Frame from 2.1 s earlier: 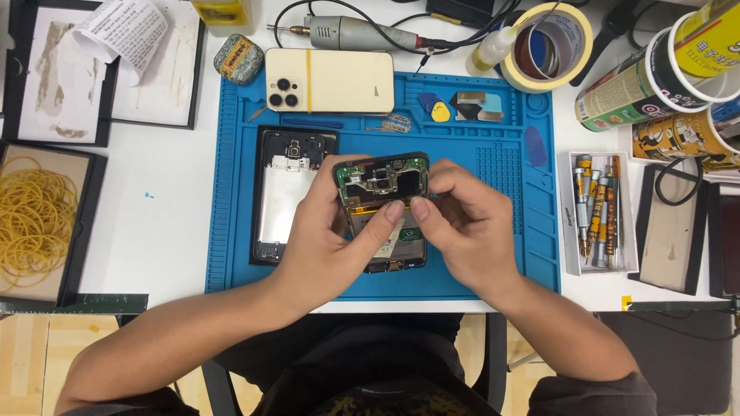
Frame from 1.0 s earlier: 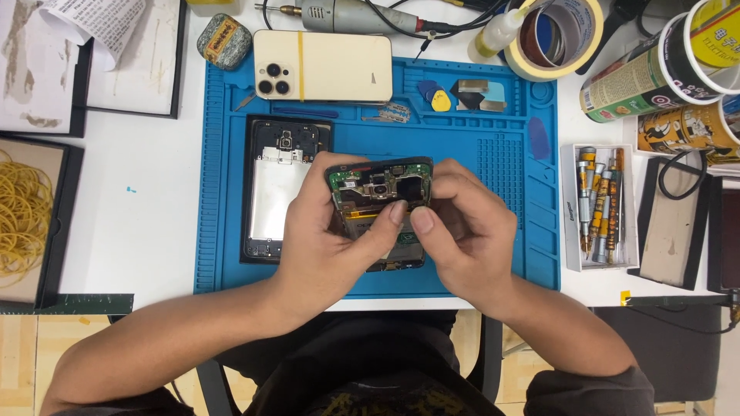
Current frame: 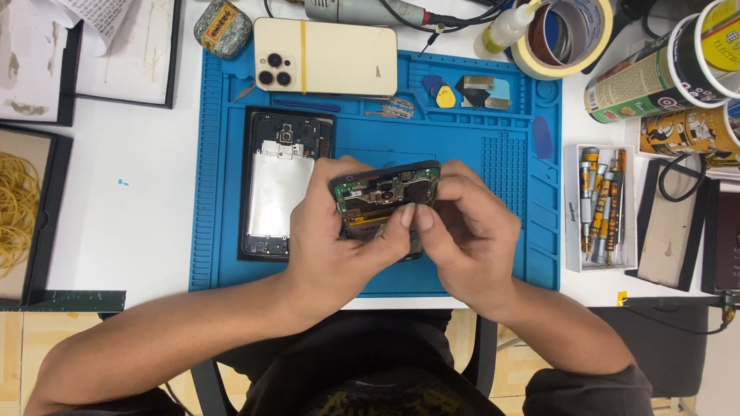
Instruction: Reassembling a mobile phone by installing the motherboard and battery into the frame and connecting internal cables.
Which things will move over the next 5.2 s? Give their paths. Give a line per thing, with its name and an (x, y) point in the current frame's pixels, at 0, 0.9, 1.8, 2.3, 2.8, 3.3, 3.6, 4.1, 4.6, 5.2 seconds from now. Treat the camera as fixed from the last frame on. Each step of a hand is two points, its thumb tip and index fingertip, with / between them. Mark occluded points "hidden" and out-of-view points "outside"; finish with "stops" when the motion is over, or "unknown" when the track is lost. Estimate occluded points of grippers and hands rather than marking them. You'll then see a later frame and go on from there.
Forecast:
black smartphone with open back: (386, 209) (388, 203) (370, 171) (401, 181) (362, 165) (368, 157) (365, 152) (367, 146) (421, 179) (466, 258)
left hand: (409, 216)/(375, 178) (408, 212)/(389, 161) (386, 186)/(365, 108) (413, 276)/(395, 117) (408, 237)/(370, 106) (407, 229)/(352, 95) (404, 222)/(340, 88) (407, 222)/(333, 84) (423, 204)/(419, 155) (472, 280)/(460, 216)
right hand: (418, 210)/(411, 202) (419, 195)/(417, 193) (402, 219)/(401, 173) (420, 217)/(392, 167) (450, 197)/(444, 168) (409, 216)/(406, 186) (408, 211)/(404, 180) (411, 182)/(412, 153) (468, 200)/(459, 160) (734, 370)/(715, 365)

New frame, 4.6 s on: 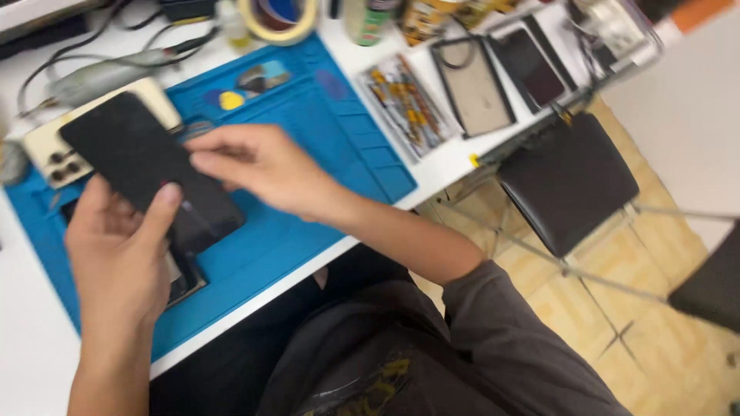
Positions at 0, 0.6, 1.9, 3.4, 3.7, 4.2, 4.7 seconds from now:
black smartphone with open back: (156, 171) (259, 207) (193, 238) (177, 276) (173, 278) (163, 286) (112, 310)
black multi-head charging cable: hidden (519, 174) (290, 283) (264, 336) (269, 336) (288, 331) (271, 329)
left hand: (172, 188)/(142, 154) (261, 219)/(234, 179) (142, 252)/(177, 211) (106, 298)/(184, 226) (102, 300)/(180, 230) (92, 307)/(165, 236) (61, 337)/(114, 254)
right hand: (199, 162)/(184, 138) (546, 157)/(539, 163) (288, 315)/(303, 298) (267, 346)/(254, 327) (271, 343)/(260, 326) (266, 346)/(273, 328) (258, 340)/(254, 331)

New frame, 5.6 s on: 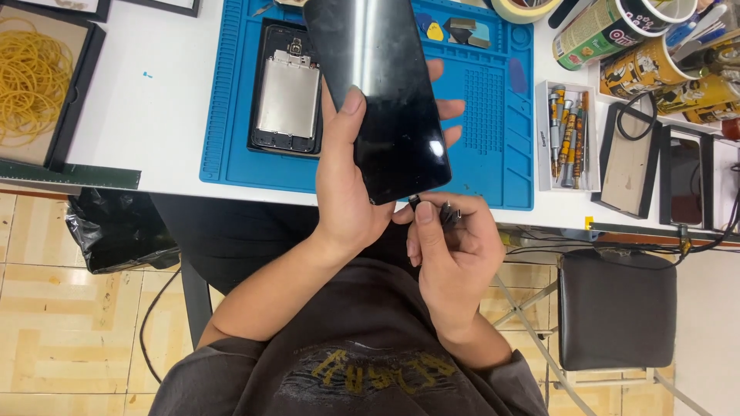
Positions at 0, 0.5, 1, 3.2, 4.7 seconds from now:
black smartphone with open back: (379, 95) (364, 90) (353, 85) (383, 108) (392, 105)
black multi-head charging cable: (442, 215) (429, 208) (480, 162) (401, 21) (506, 102)
left hand: (360, 95)/(380, 43) (333, 101)/(391, 53) (343, 69)/(345, 36) (386, 100)/(403, 84) (405, 118)/(352, 44)
right hand: (427, 204)/(424, 203) (416, 202)/(412, 199) (472, 126)/(465, 120) outside (547, 141)/(561, 141)

